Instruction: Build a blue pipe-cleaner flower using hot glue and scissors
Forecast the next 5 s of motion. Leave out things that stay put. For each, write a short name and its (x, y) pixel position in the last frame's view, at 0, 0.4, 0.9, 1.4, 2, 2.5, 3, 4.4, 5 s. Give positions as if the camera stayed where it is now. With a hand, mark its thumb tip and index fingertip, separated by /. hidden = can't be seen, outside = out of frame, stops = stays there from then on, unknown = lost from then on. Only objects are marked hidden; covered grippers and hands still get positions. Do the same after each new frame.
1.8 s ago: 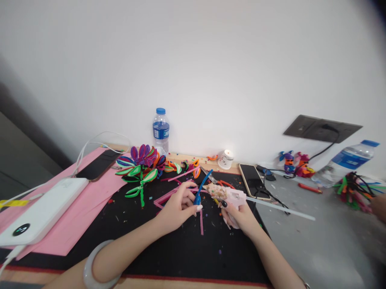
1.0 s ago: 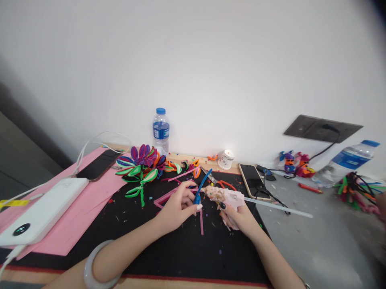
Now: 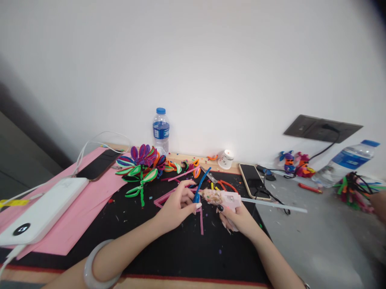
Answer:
pink hot glue gun: (227, 200) (229, 199) (230, 198) (231, 198) (232, 198) (233, 197) (234, 196) (236, 195) (237, 194)
right hand: (219, 206)/(218, 205) (220, 204)/(221, 212) (221, 203)/(225, 215) (221, 201)/(224, 214) (222, 201)/(226, 215) (223, 201)/(225, 213) (224, 200)/(219, 199) (225, 199)/(224, 204) (227, 198)/(224, 200)

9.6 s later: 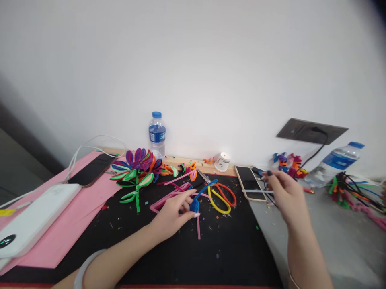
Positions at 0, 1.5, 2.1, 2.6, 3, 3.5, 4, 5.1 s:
blue pipe-cleaner flower: (195, 202) (200, 214) (200, 214) (198, 211) (198, 210) (197, 208) (195, 202) (191, 197)
left hand: (196, 213)/(197, 193) (200, 228)/(203, 211) (200, 229)/(203, 212) (200, 224)/(203, 211) (200, 223)/(202, 210) (200, 220)/(201, 207) (197, 212)/(196, 199) (193, 204)/(190, 195)

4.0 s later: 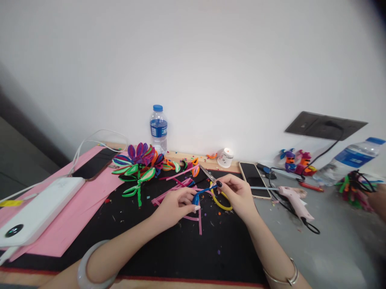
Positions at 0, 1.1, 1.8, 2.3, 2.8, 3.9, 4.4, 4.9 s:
blue pipe-cleaner flower: (197, 198) (194, 193) (192, 192) (192, 192) (191, 193) (191, 188) stops
left hand: (199, 208)/(198, 195) (195, 200)/(192, 190) (195, 199)/(189, 190) (195, 199)/(188, 191) (194, 197)/(188, 192) (192, 190)/(190, 182) (191, 190)/(190, 182) (190, 189)/(190, 187)
right hand: (218, 183)/(217, 186) (210, 190)/(210, 196) (207, 193)/(206, 198) (206, 195)/(205, 200) (209, 191)/(207, 196) (210, 190)/(207, 195) (207, 192)/(205, 198) (206, 194)/(204, 199)

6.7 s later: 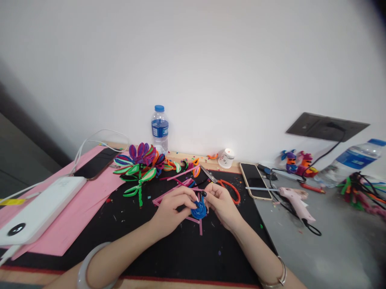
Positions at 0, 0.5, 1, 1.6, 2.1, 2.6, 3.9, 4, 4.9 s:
blue pipe-cleaner flower: (199, 210) (200, 209) (202, 208) (199, 209) (200, 213) (199, 215) (194, 197) stops
left hand: (193, 206)/(197, 212) (194, 207)/(198, 211) (200, 217)/(209, 208) (200, 212)/(195, 197) (201, 215)/(197, 194) (200, 217)/(199, 193) (195, 199)/(188, 192) stops
right hand: (203, 192)/(206, 196) (205, 189)/(208, 195) (205, 188)/(208, 193) (201, 196)/(204, 200) (198, 200)/(202, 205) (198, 201)/(201, 206) (198, 198)/(198, 194) stops

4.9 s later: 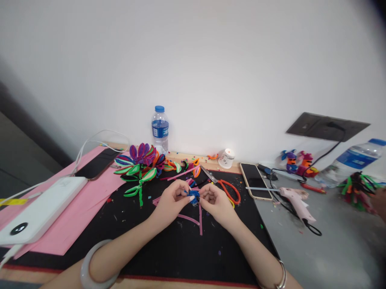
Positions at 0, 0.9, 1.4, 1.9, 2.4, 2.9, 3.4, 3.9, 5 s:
blue pipe-cleaner flower: (194, 196) (194, 194) (194, 194) (194, 194) (194, 194) (192, 193) (193, 193) (194, 194) (189, 189)
left hand: (194, 197)/(188, 193) (193, 196)/(186, 192) (191, 197)/(186, 192) (191, 197)/(187, 193) (191, 196)/(187, 192) (190, 194)/(185, 190) (191, 196)/(187, 192) (191, 196)/(188, 194) (190, 190)/(183, 185)
right hand: (199, 200)/(200, 196) (200, 200)/(201, 197) (200, 201)/(200, 197) (200, 201)/(201, 198) (200, 200)/(200, 196) (200, 200)/(199, 196) (199, 201)/(200, 198) (198, 200)/(201, 200) (212, 184)/(206, 185)

